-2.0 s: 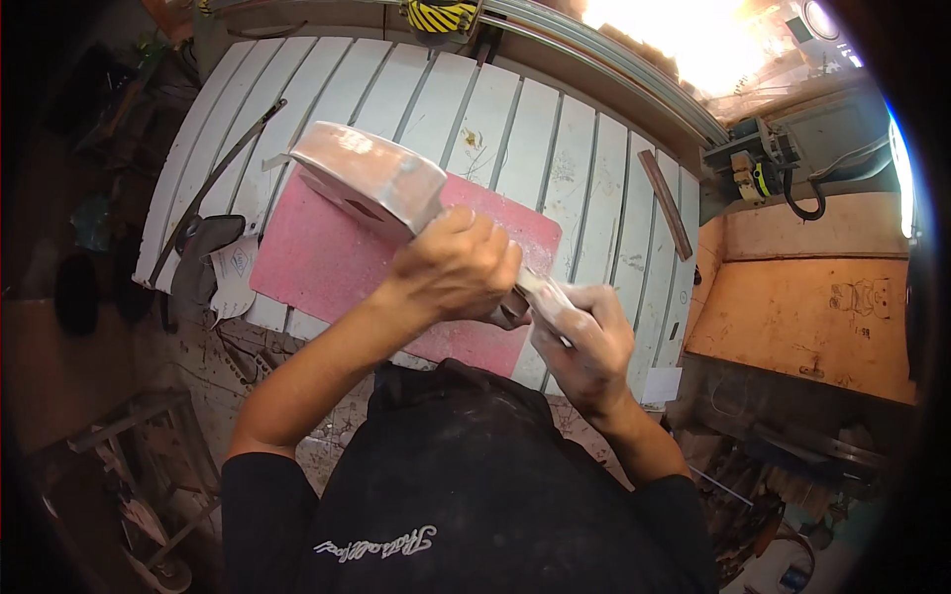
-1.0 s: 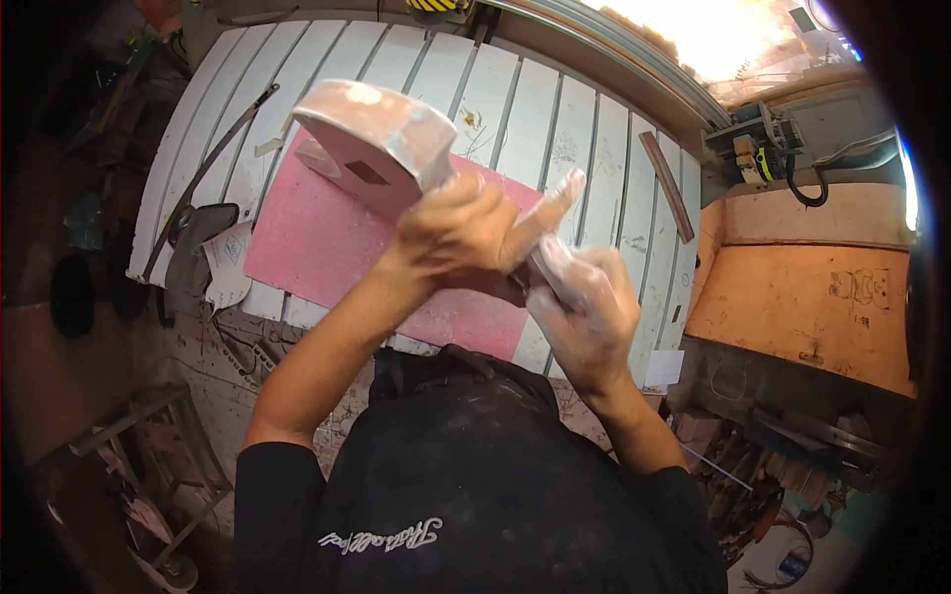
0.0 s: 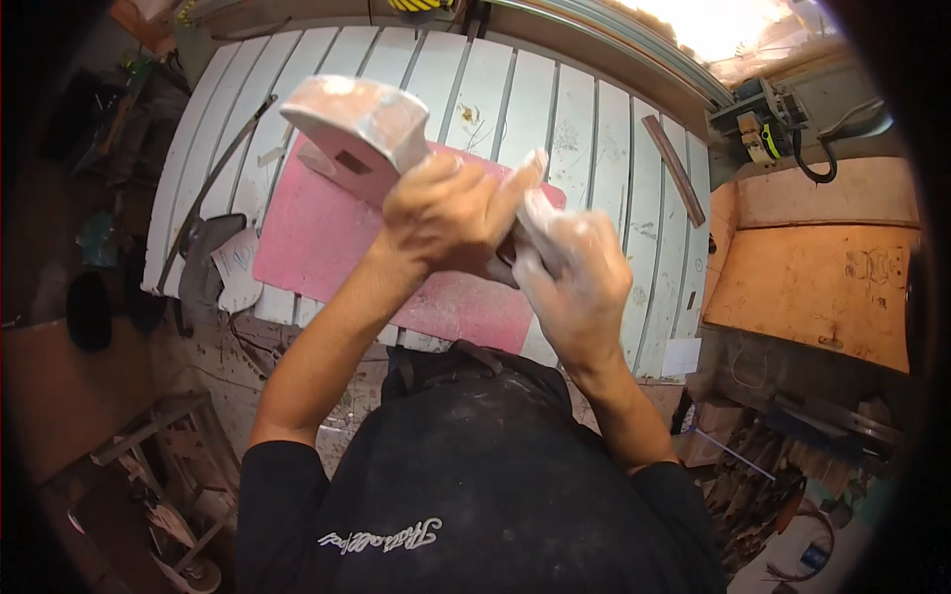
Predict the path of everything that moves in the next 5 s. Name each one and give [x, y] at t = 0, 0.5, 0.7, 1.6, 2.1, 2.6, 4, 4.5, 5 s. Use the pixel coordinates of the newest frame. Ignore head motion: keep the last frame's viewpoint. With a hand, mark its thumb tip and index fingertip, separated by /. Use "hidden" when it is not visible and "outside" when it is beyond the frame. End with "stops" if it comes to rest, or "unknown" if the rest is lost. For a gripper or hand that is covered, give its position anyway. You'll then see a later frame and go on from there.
curved wooden workpiece: [374, 154] [377, 174] [383, 186] [440, 203] [355, 143] [363, 143] [461, 194] [351, 130] [354, 129]
pale sanding block: [541, 227] [584, 244] [582, 255] [550, 268] [509, 270] [561, 216] [539, 239] [539, 251] [532, 252]
left hand: [522, 206]/[540, 158] [512, 262]/[493, 217] [509, 268]/[493, 257] [480, 231]/[441, 192] [458, 170]/[452, 184] [465, 169]/[458, 184] [483, 184]/[446, 179] [467, 170]/[447, 180] [472, 177]/[448, 188]
right hand: [535, 264]/[536, 218] [573, 260]/[592, 215] [569, 269]/[591, 227] [540, 289]/[562, 247] [504, 288]/[509, 246] [541, 227]/[571, 194] [516, 238]/[569, 222] [533, 251]/[555, 211] [530, 253]/[540, 213]

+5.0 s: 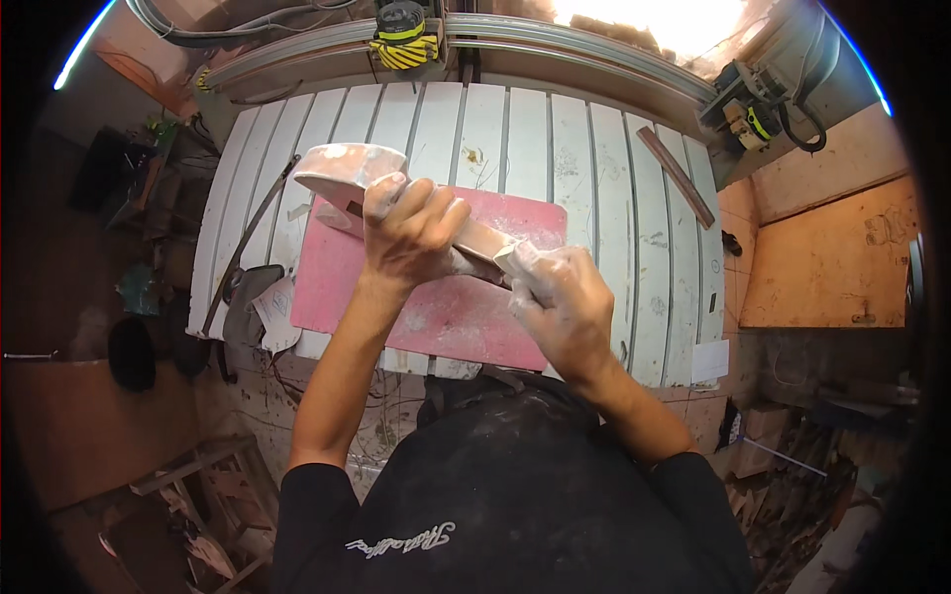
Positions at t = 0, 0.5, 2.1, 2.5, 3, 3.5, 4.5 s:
curved wooden workpiece: [361, 184] [376, 199] [376, 193] [382, 184] stops
pale sanding block: [522, 269] [563, 210] [523, 251] [540, 258] [538, 250] [543, 237] [561, 213]
left hand: [465, 213]/[446, 224] [472, 235]/[458, 224] [503, 263]/[464, 235] [503, 231]/[476, 217] [491, 227]/[473, 223] [524, 256]/[472, 222] [519, 255]/[471, 216]
right hand: [523, 271]/[520, 233] [554, 225]/[565, 183] [528, 277]/[530, 235] [528, 277]/[542, 235] [543, 247]/[570, 217] [529, 243]/[560, 226] [536, 244]/[542, 217]

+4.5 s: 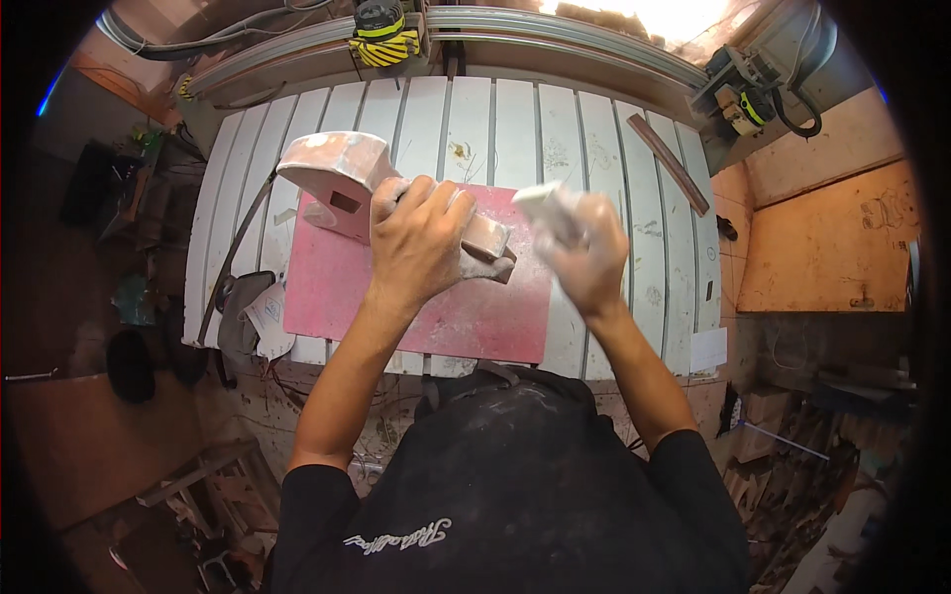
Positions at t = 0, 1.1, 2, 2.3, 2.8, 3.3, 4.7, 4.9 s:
curved wooden workpiece: [361, 187] [362, 184] [361, 177] [359, 176] [359, 185] [405, 166] [460, 191] [512, 143]
pale sanding block: [547, 209] [570, 251] [589, 272] [587, 274] [575, 275] [558, 241] [490, 190] [508, 203]
left hand: [506, 254]/[455, 216] [510, 235]/[463, 210] [502, 230]/[459, 208] [502, 228]/[459, 206] [471, 234]/[451, 206] [382, 165]/[367, 150] [483, 249]/[405, 178] [486, 256]/[422, 189]
right hand: [523, 242]/[527, 215] [557, 263]/[576, 229] [576, 280]/[598, 251] [576, 282]/[599, 251] [569, 279]/[584, 248] [539, 269]/[558, 196] [506, 208]/[511, 152] [501, 237]/[510, 197]

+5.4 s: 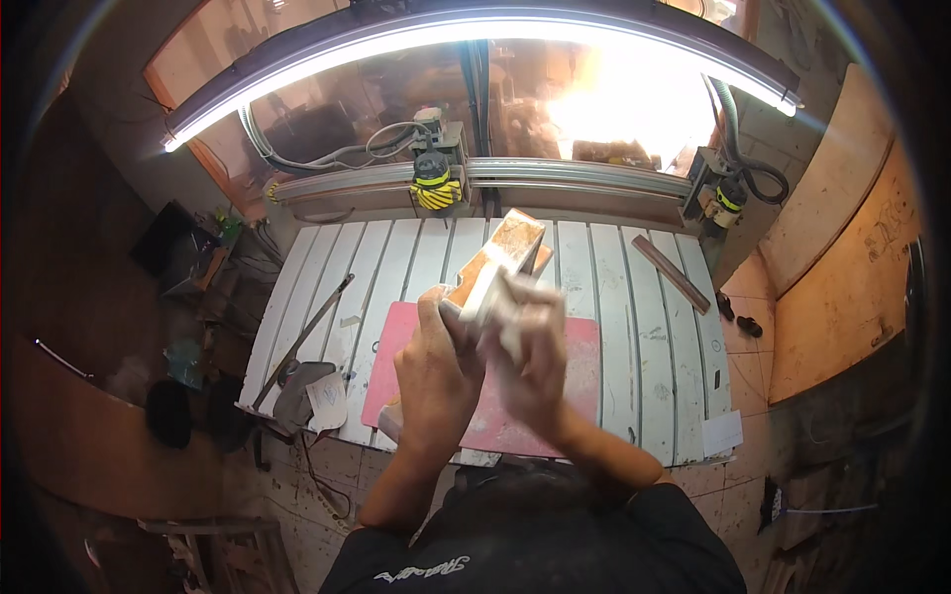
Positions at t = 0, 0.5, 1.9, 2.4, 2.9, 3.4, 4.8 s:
curved wooden workpiece: [473, 285] [475, 297] [507, 321] [511, 309] [527, 300] [526, 289] [506, 298]
pale sanding block: [487, 294] [525, 249] [535, 279] [558, 265] [562, 268] [557, 267] [578, 251]
left hand: [487, 326]/[447, 294] [487, 323]/[442, 293] [511, 344]/[484, 294] [525, 332]/[499, 288] [534, 317]/[514, 283] [542, 303]/[517, 272] [431, 262]/[407, 224]
right hand: [497, 314]/[509, 296] [499, 294]/[512, 274] [541, 284]/[537, 273] [566, 273]/[569, 263] [561, 268]/[562, 257] [559, 270]/[562, 256] [573, 266]/[580, 248]

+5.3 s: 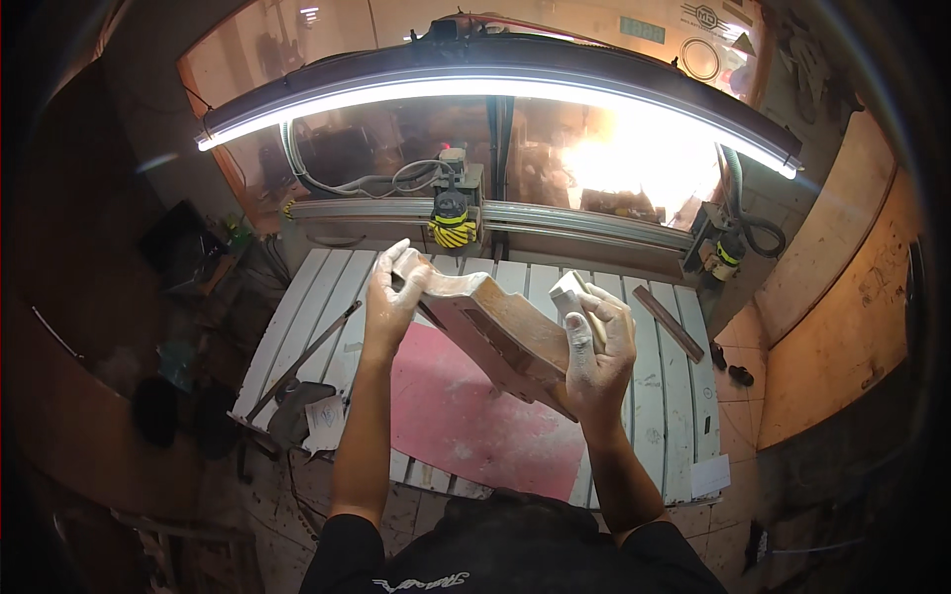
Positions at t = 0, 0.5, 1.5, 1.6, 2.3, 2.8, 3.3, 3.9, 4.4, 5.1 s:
curved wooden workpiece: [502, 334] [519, 334] [550, 379] [552, 382] [544, 382] [556, 391] [522, 357] [511, 365] [524, 384] [521, 394]
pale sanding block: [575, 301] [609, 308] [675, 386] [675, 387] [673, 388] [679, 379] [614, 413] [602, 402] [609, 396] [609, 396]
left hand: [410, 265]/[403, 247] [458, 276]/[431, 244] [509, 348]/[477, 302] [513, 353]/[479, 303] [507, 356]/[472, 300] [515, 389]/[492, 321] [501, 382]/[467, 327] [492, 386]/[467, 346] [516, 415]/[502, 371] [515, 423]/[504, 380]
right hand: [567, 318]/[576, 301] [607, 323]/[610, 307] [686, 406]/[679, 395] [687, 408]/[680, 397] [684, 411]/[679, 398] [701, 394]/[682, 385] [633, 388]/[622, 390] [594, 395]/[599, 398] [552, 406]/[549, 384] [553, 415]/[543, 389]

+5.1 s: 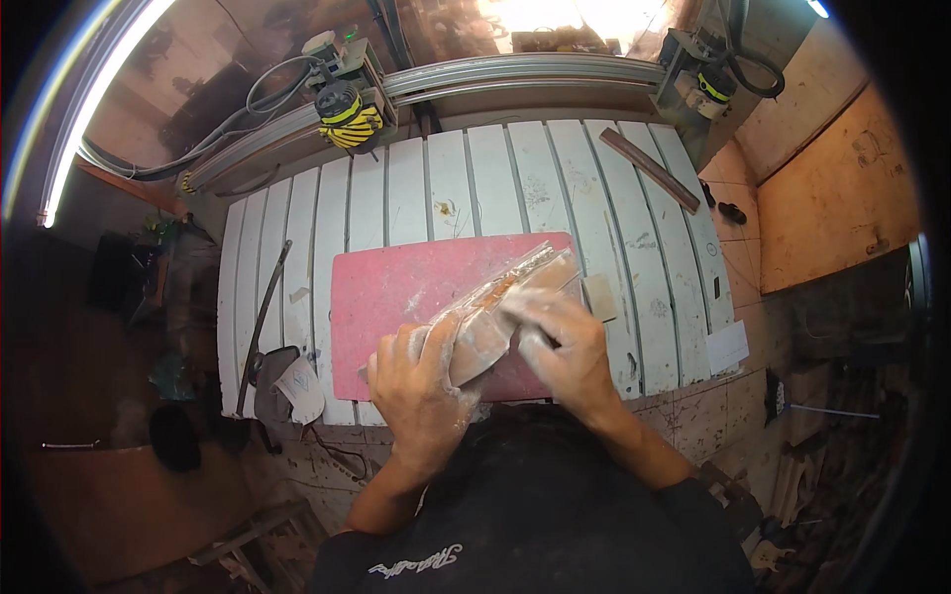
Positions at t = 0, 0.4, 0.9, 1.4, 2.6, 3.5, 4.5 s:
small piece of sandpaper: [513, 303] [521, 293] [509, 296] [555, 261] [544, 275] [551, 255] [524, 293]
left hand: [484, 359]/[451, 314] [483, 354]/[450, 308] [484, 351]/[449, 305] [494, 339]/[459, 288] stops
right hand: [530, 338]/[508, 309] [530, 333]/[507, 305] [529, 323]/[510, 295] [551, 317]/[525, 285] [566, 292]/[542, 266] [563, 298]/[536, 268] [555, 307]/[528, 277]

